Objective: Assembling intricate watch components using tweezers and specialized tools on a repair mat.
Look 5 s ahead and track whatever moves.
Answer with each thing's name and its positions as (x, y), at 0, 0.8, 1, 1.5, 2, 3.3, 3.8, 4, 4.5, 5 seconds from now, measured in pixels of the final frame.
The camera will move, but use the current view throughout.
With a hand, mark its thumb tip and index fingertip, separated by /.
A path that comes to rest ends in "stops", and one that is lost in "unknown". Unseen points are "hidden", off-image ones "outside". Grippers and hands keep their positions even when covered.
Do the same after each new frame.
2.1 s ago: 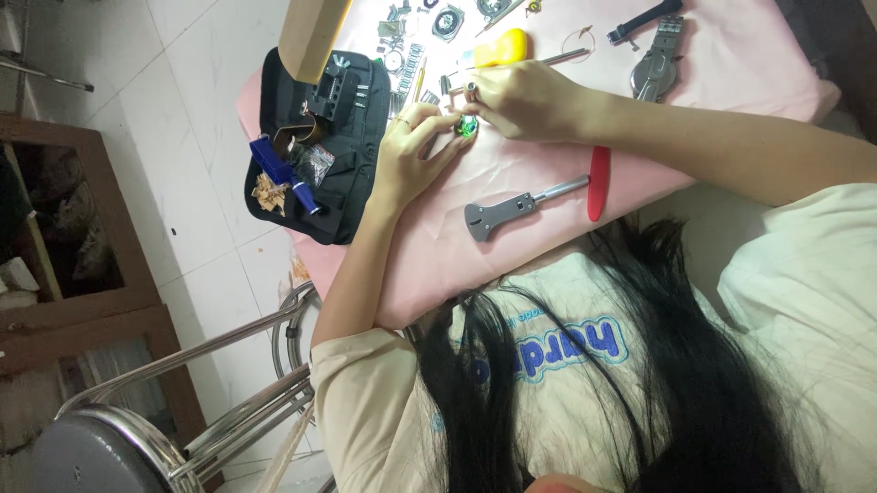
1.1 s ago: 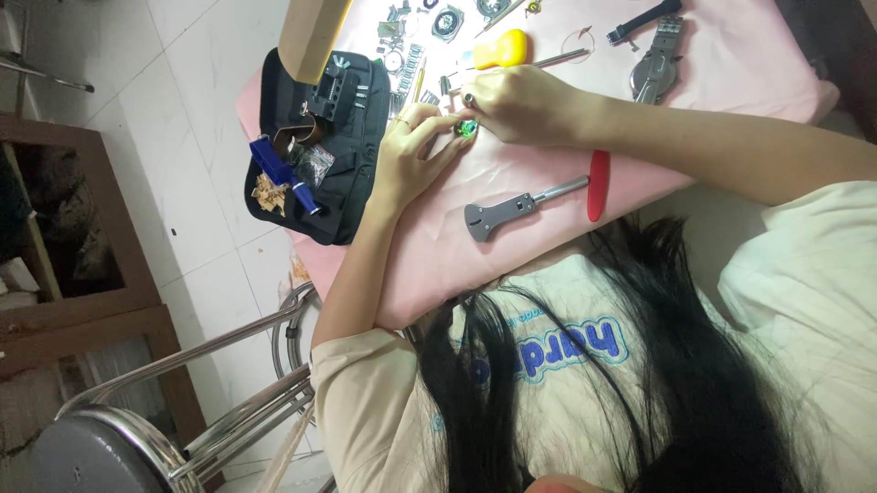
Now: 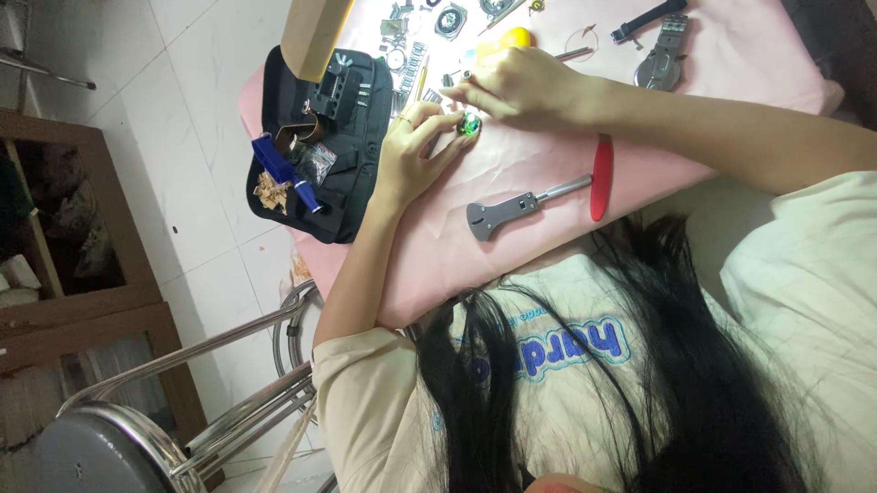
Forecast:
right hand: (467, 94)/(469, 88) (476, 98)/(478, 97) (478, 95)/(479, 97) (480, 98)/(480, 99) (481, 96)/(481, 97) (488, 101)/(484, 103) (484, 103)/(478, 104) (482, 103)/(476, 105) (488, 105)/(481, 105) (474, 115)/(468, 118)

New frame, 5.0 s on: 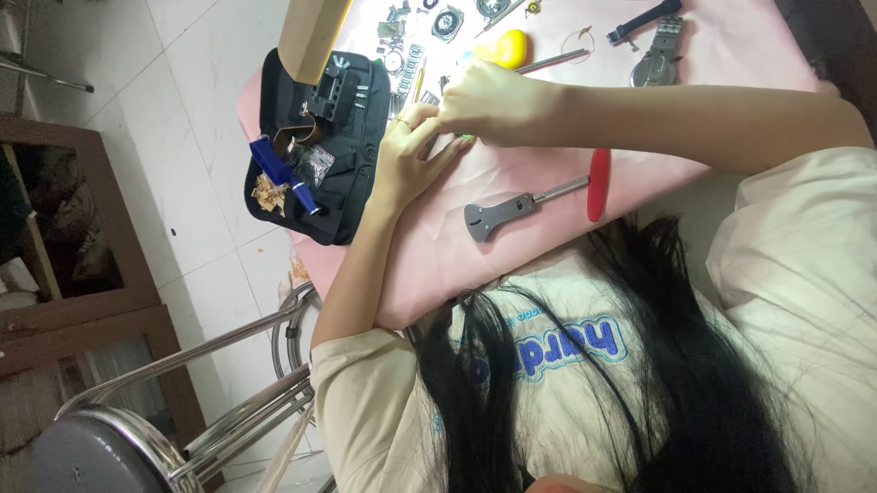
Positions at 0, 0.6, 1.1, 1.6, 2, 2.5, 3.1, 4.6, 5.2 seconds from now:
right hand: (471, 116)/(466, 120) (465, 121)/(451, 118) (467, 114)/(455, 116) (464, 116)/(459, 116) (472, 110)/(458, 111) (467, 113)/(462, 117) (468, 115)/(448, 116) (472, 109)/(466, 106) (467, 111)/(457, 114)

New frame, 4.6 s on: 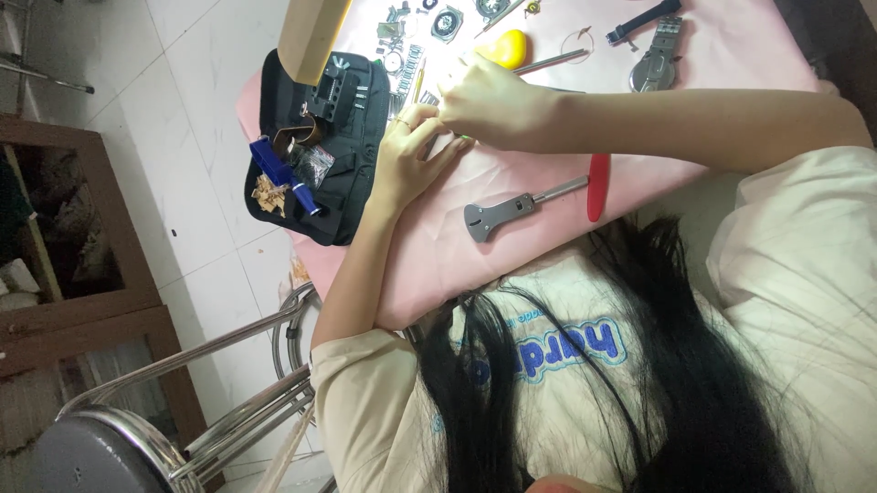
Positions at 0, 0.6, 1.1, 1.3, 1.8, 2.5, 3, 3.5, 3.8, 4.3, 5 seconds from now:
right hand: (472, 110)/(466, 107) (467, 112)/(457, 115) (465, 117)/(458, 117) (474, 103)/(463, 103) (471, 116)/(469, 123) (469, 118)/(460, 119) (466, 122)/(443, 122) (468, 107)/(471, 111) (471, 99)/(452, 110) (470, 102)/(463, 118) (466, 95)/(469, 98)

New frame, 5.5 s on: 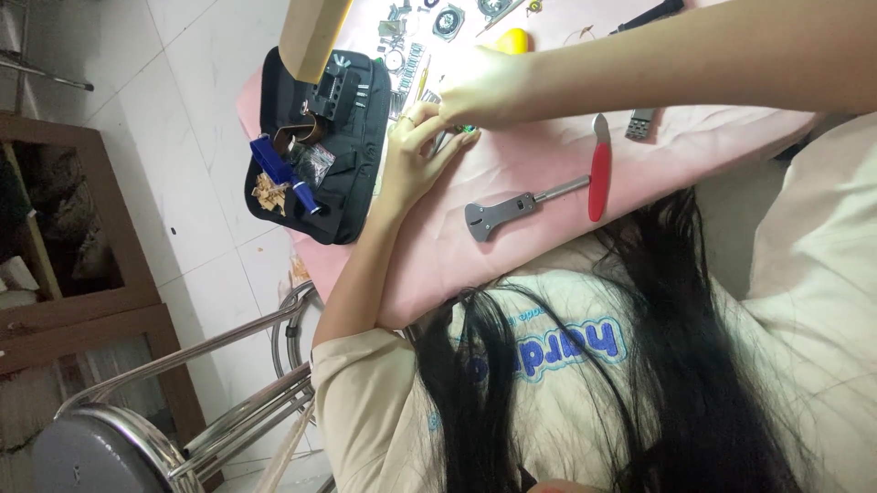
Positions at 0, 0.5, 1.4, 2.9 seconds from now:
left hand: (472, 135)/(463, 125) (456, 139)/(460, 120) (457, 140)/(460, 122) (468, 141)/(470, 107)
right hand: (482, 109)/(486, 116) (472, 103)/(491, 109) (473, 122)/(483, 130) (464, 83)/(468, 83)

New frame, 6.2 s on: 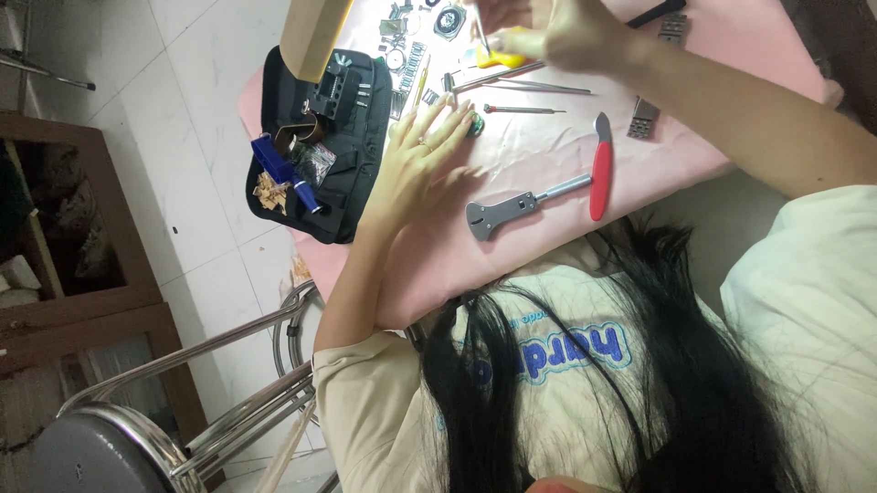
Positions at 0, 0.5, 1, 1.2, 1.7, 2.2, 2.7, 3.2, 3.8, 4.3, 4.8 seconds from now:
small precision screwdriver: (481, 30) (486, 72) (479, 89) (478, 91) (476, 96) (472, 105) (476, 89) (468, 95) (474, 87) stops
right hand: (496, 53)/(473, 19) (478, 89)/(479, 86) (483, 105)/(485, 102) (481, 106)/(485, 102) (480, 108)/(501, 107) (489, 120)/(492, 118) (470, 106)/(505, 100) (477, 111)/(492, 112) (472, 107)/(495, 98) (475, 107)/(488, 104) (478, 109)/(497, 97)

